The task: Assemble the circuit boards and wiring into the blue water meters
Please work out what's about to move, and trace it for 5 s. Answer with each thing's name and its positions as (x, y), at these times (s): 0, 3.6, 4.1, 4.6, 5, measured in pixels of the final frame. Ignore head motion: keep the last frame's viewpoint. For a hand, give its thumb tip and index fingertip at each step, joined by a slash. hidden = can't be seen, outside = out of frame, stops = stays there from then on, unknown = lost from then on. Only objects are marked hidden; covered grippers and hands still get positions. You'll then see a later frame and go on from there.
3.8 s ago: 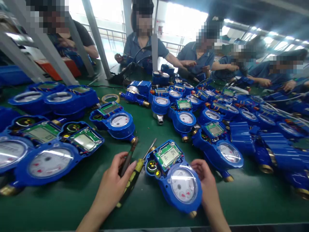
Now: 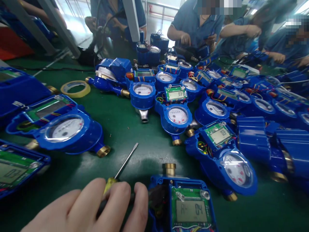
blue water meter with open circuit board: hidden outside (166, 208) (159, 176) (143, 174)

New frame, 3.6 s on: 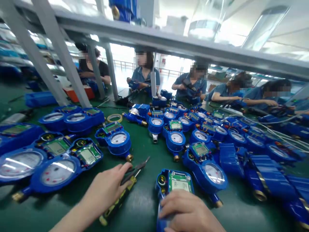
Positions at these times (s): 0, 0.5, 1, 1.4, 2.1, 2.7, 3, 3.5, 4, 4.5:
blue water meter with open circuit board: (176, 197) (169, 184) (165, 176) (155, 170) (156, 168) (155, 169) stops
dark-handled cutting pliers: hidden (126, 172) (135, 181) (129, 183) stops

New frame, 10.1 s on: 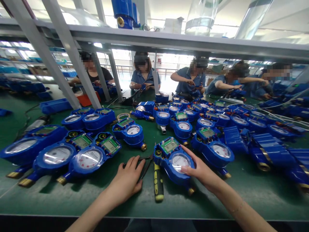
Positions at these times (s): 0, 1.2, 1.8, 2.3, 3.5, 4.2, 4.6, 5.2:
blue water meter with open circuit board: (175, 160) (188, 169) (188, 164) (188, 167) (189, 168) (187, 163) (188, 164) (179, 168)
dark-handled cutting pliers: (144, 168) (140, 173) (144, 163) (153, 164) (147, 149) (149, 152) (136, 153) (141, 154)
left hand: (139, 177)/(144, 160) (142, 176)/(142, 163) (147, 173)/(147, 155) (142, 165)/(157, 158) (134, 150)/(149, 143) (153, 160)/(152, 147) (147, 157)/(142, 151) (144, 160)/(144, 152)
right hand: (182, 167)/(179, 145) (190, 188)/(184, 148) (189, 174)/(182, 146) (191, 182)/(183, 150) (191, 181)/(183, 149) (190, 170)/(182, 146) (190, 172)/(183, 146) (180, 181)/(178, 149)

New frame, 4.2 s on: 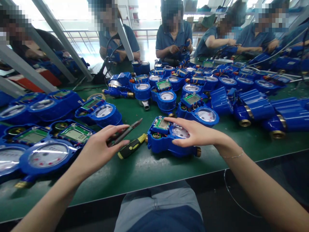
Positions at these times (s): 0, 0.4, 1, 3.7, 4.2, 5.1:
blue water meter with open circuit board: (170, 135) (171, 136) (160, 142) (162, 138) (163, 140) (161, 144)
dark-handled cutting pliers: (125, 133) (110, 137) (117, 136) hidden hidden hidden
left hand: (130, 140)/(129, 126) (124, 138)/(120, 133) (121, 142)/(122, 133) unknown
right hand: (173, 141)/(164, 118) (173, 143)/(165, 119) (162, 155)/(159, 123) (163, 153)/(168, 132) (163, 154)/(167, 133) (157, 156)/(164, 138)

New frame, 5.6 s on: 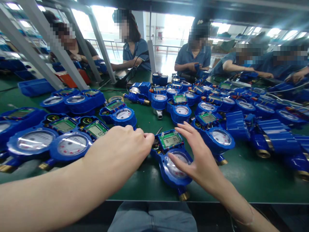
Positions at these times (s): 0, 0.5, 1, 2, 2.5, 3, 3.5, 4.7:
blue water meter with open circuit board: (174, 158) (174, 166) (173, 166) (175, 167) (174, 168) (173, 168) (171, 170) (166, 152)
right hand: (170, 154)/(174, 131) (158, 149)/(160, 138) (164, 147)/(162, 137) (165, 147)/(166, 138) (163, 149)/(164, 140) (163, 149)/(163, 140) (161, 149)/(162, 140) (164, 146)/(165, 141)

